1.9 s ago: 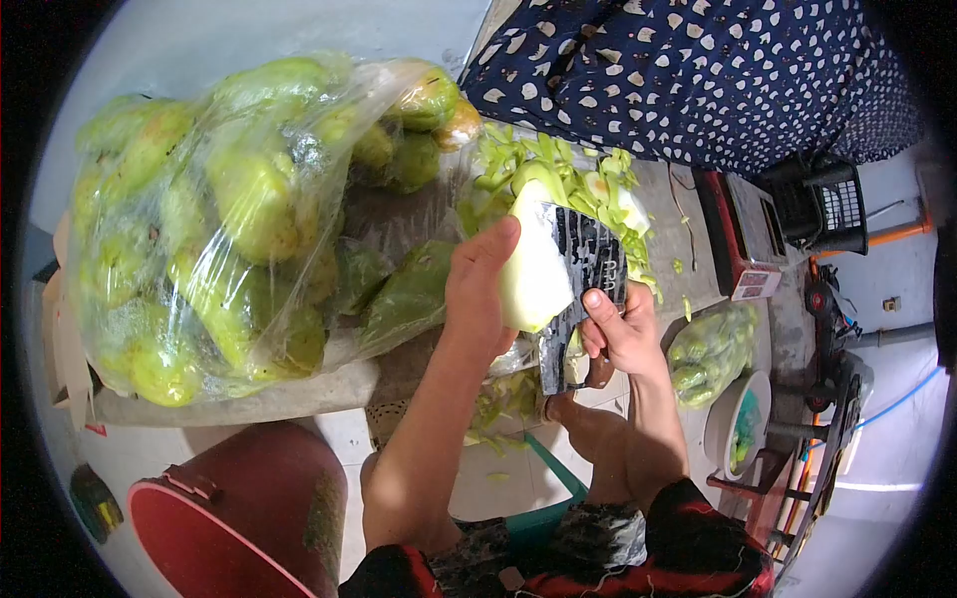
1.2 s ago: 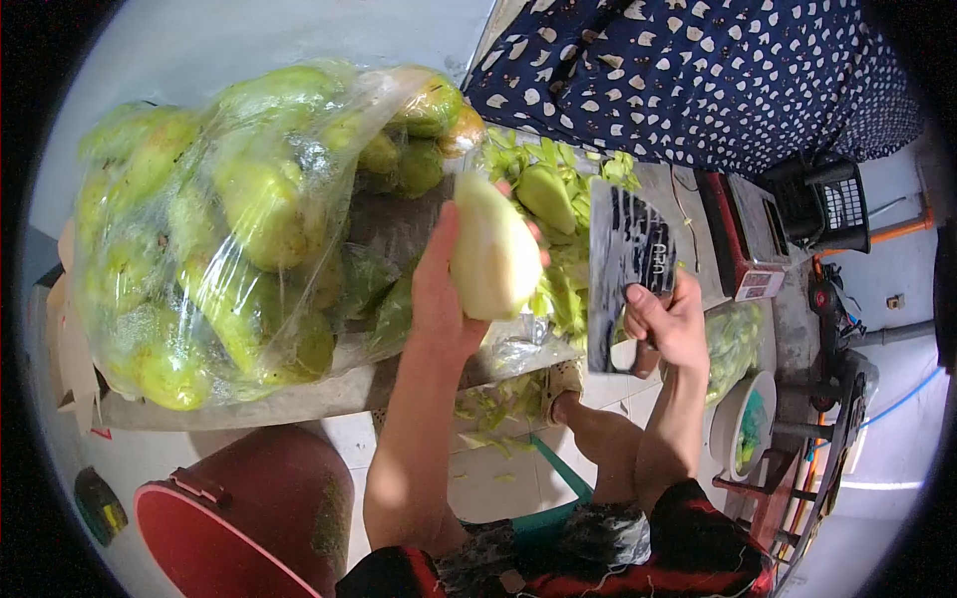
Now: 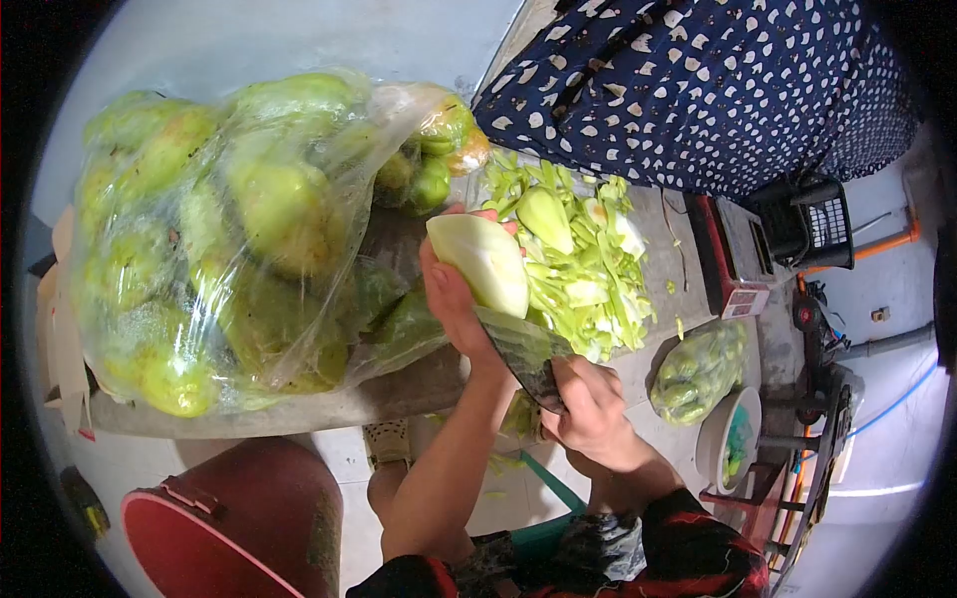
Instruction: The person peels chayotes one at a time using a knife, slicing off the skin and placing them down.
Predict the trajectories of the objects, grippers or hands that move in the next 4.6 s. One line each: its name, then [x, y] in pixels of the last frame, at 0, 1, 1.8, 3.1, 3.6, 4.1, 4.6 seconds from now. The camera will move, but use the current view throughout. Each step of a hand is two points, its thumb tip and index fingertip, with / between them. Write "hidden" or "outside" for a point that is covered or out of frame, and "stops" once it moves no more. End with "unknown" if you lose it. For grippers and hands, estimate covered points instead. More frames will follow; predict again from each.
dark-bladed cleaver: [529, 353] [531, 337] [529, 331] [572, 291] [614, 258] [599, 319] [636, 254]
peeled chayote half: [481, 263] [506, 264] [502, 260] [527, 265] [523, 266] [550, 266] [516, 267]
left hand: [430, 267]/[445, 215] [448, 260]/[486, 218] [445, 255]/[493, 223] [502, 239]/[528, 225] [476, 227]/[534, 218] [559, 282]/[554, 231] [546, 286]/[524, 242]
right hand: [545, 390]/[550, 365] [552, 385]/[558, 356] [544, 383]/[550, 355] [582, 330]/[597, 329] [615, 288]/[626, 294] [602, 333]/[621, 327] [632, 284]/[645, 292]

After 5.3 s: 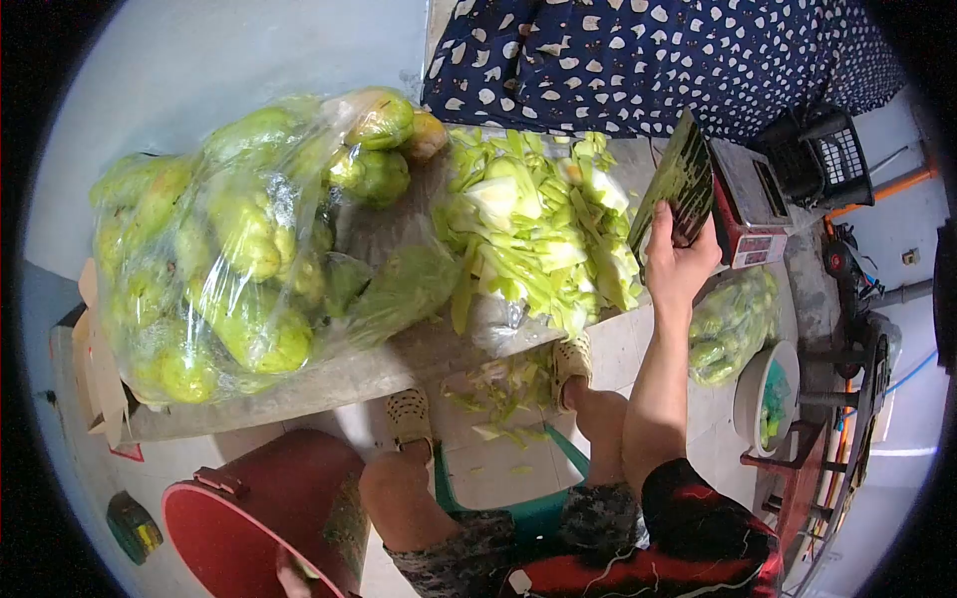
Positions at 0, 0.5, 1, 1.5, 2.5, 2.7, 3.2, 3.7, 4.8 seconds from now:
dark-bladed cleaver: [677, 187] [707, 199] [707, 194] [701, 192] [640, 195] [642, 192] [648, 191] [626, 214] [534, 269]
peeled chayote half: [513, 182] [513, 182] [513, 182] [530, 195] [507, 169] [508, 154] [543, 152] [536, 159] [441, 241]
left hand: [248, 526]/[250, 518] [217, 512]/[221, 505] [518, 187]/[518, 122] [509, 211]/[530, 176] [510, 192]/[482, 143] [523, 174]/[490, 149] [539, 161]/[524, 134] [535, 141]/[539, 140] [384, 221]/[431, 193]
right hand: [665, 204]/[671, 207] [693, 211]/[699, 206] [695, 205]/[699, 211] [686, 210]/[693, 214] [636, 217]/[659, 239] [635, 215]/[658, 238] [645, 215]/[666, 238] [629, 224]/[635, 244] [538, 278]/[557, 291]

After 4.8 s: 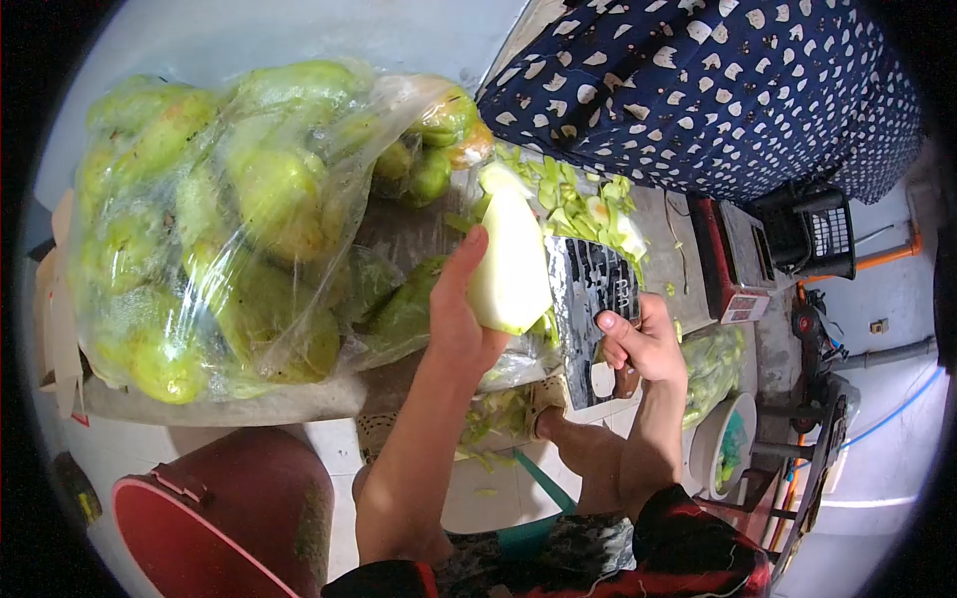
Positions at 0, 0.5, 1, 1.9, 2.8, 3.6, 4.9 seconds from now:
dark-bladed cleaver: [594, 306] [596, 292] [592, 293] [536, 325] [510, 348] [517, 326] [609, 272]
peeled chayote half: [508, 262] [547, 283] [553, 284] [472, 253] [476, 264] [502, 269] [516, 261]
left hand: [468, 228]/[511, 209] [515, 252]/[549, 239] [523, 249]/[555, 250] [407, 244]/[454, 202] [423, 261]/[464, 221] [452, 263]/[492, 229] [464, 233]/[514, 218]
right hand: [600, 316]/[610, 331] [601, 307]/[606, 326] [596, 305]/[608, 334] [543, 368]/[556, 356] [527, 400]/[534, 368] [534, 383]/[543, 355] [604, 302]/[610, 297]

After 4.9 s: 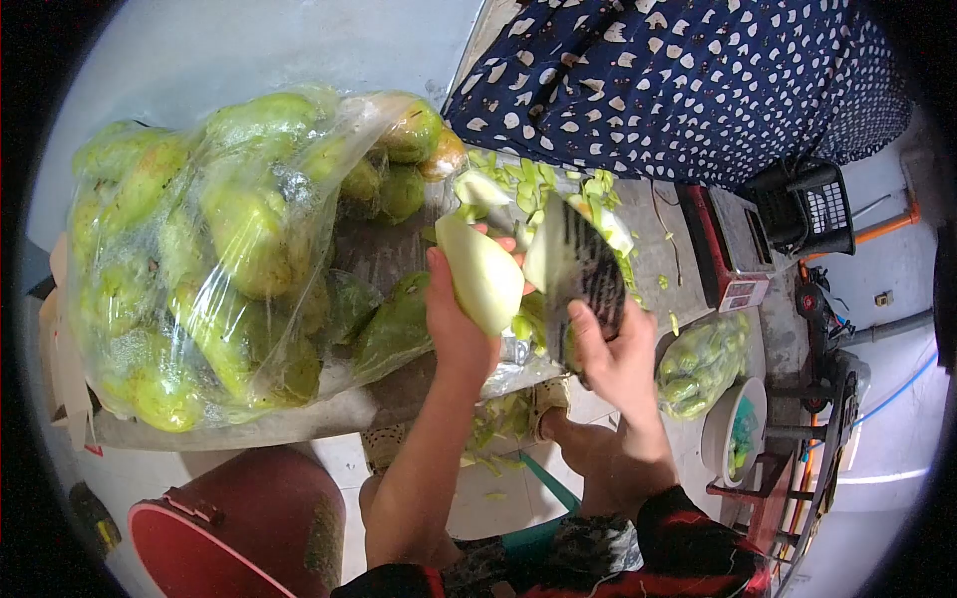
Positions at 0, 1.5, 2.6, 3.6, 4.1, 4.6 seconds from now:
dark-bladed cleaver: [580, 277] [643, 239] [667, 238] [678, 245] [666, 246] [662, 244]
peeled chayote half: [480, 275] [187, 561] hidden hidden hidden hidden
whole green chayote: [399, 193] [399, 193] [418, 187] [403, 190] [454, 199] [544, 294]
left hand: [427, 251]/[479, 229] [166, 555]/[153, 536] [434, 213]/[448, 178] [412, 210]/[418, 193] [472, 220]/[496, 160] [500, 273]/[551, 274]
right hand: [576, 308]/[584, 302] [637, 263]/[646, 278] [662, 256]/[670, 272] [671, 263]/[685, 288] [662, 264]/[669, 279] [650, 265]/[666, 288]

